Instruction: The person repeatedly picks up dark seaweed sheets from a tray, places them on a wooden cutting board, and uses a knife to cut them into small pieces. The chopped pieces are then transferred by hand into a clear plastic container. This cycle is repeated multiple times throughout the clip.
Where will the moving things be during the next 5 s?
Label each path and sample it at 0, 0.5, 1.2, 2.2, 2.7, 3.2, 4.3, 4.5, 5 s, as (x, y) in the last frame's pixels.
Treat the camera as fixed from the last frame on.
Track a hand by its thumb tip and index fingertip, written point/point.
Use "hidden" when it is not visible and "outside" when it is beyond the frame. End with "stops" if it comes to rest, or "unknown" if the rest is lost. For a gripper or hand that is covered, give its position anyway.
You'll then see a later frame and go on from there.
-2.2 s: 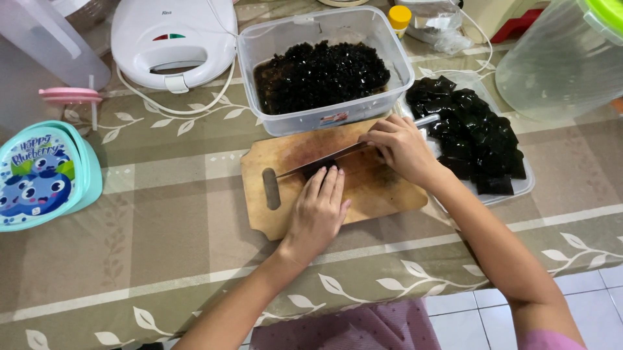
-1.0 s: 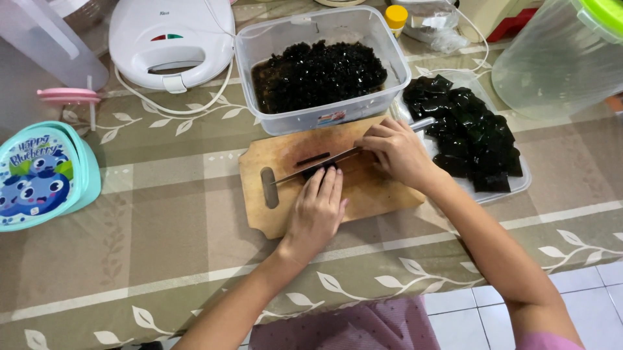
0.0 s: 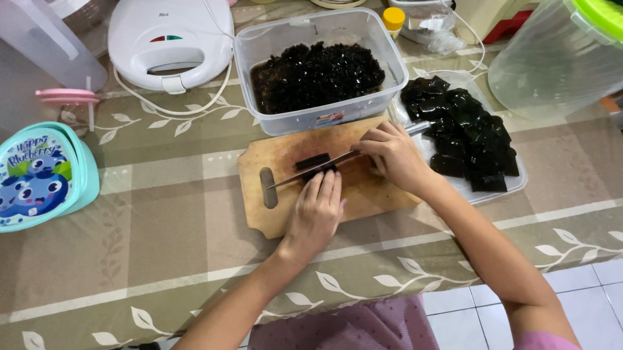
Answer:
steel kitchen knife: (349, 156) (359, 152) (353, 158) (356, 159) (351, 163) (368, 156) (367, 153) (392, 156) (404, 203)
dark folded seaweed piece: (315, 166) (316, 166) (316, 167) (316, 167) (316, 167) (316, 167) (322, 168) (323, 171) (338, 155)
left hand: (345, 200)/(338, 176) (345, 200)/(339, 176) (343, 201)/(338, 177) (343, 201)/(336, 179) (343, 200)/(337, 179) (344, 201)/(337, 178) (307, 177)/(314, 167) (303, 169)/(307, 158) (337, 169)/(337, 165)
right hand: (360, 149)/(358, 150) (370, 146)/(370, 148) (365, 151)/(367, 156) (369, 152)/(367, 154) (363, 156)/(364, 160) (378, 151)/(379, 154) (375, 148)/(376, 152) (402, 158)/(404, 156) (405, 208)/(404, 196)

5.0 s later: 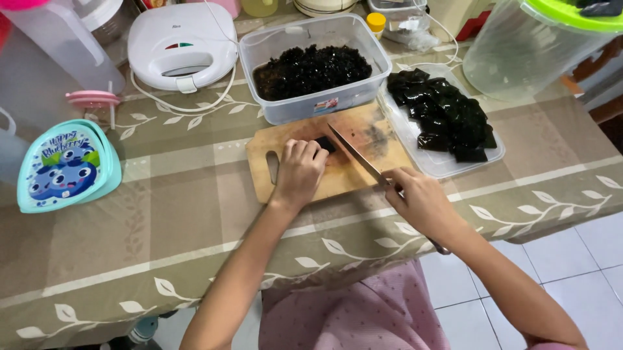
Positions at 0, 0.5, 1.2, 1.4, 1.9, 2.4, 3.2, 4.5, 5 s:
steel kitchen knife: (384, 183) (367, 183) (362, 185) (363, 185) (365, 186) (361, 191) (360, 195) stops
left hand: (323, 159)/(322, 155) (323, 158)/(321, 152) (327, 154)/(320, 145) (326, 155)/(317, 143) (323, 154)/(316, 138) (323, 152)/(317, 137) (323, 151)/(316, 138) stops
right hand: (385, 187)/(383, 177) (367, 191)/(360, 176) (364, 193)/(356, 176) (364, 193)/(357, 177) (365, 193)/(358, 174) (362, 197)/(352, 178) (362, 200)/(351, 183) (363, 204)/(348, 184) (362, 201)/(349, 179)

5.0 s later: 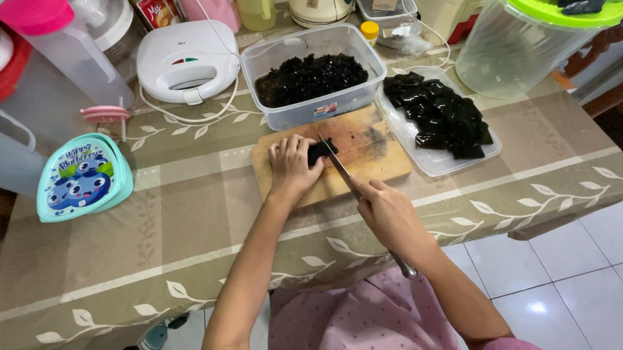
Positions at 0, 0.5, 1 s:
right hand: (364, 202)/(351, 181) (353, 195)/(341, 178) (364, 207)/(350, 185)

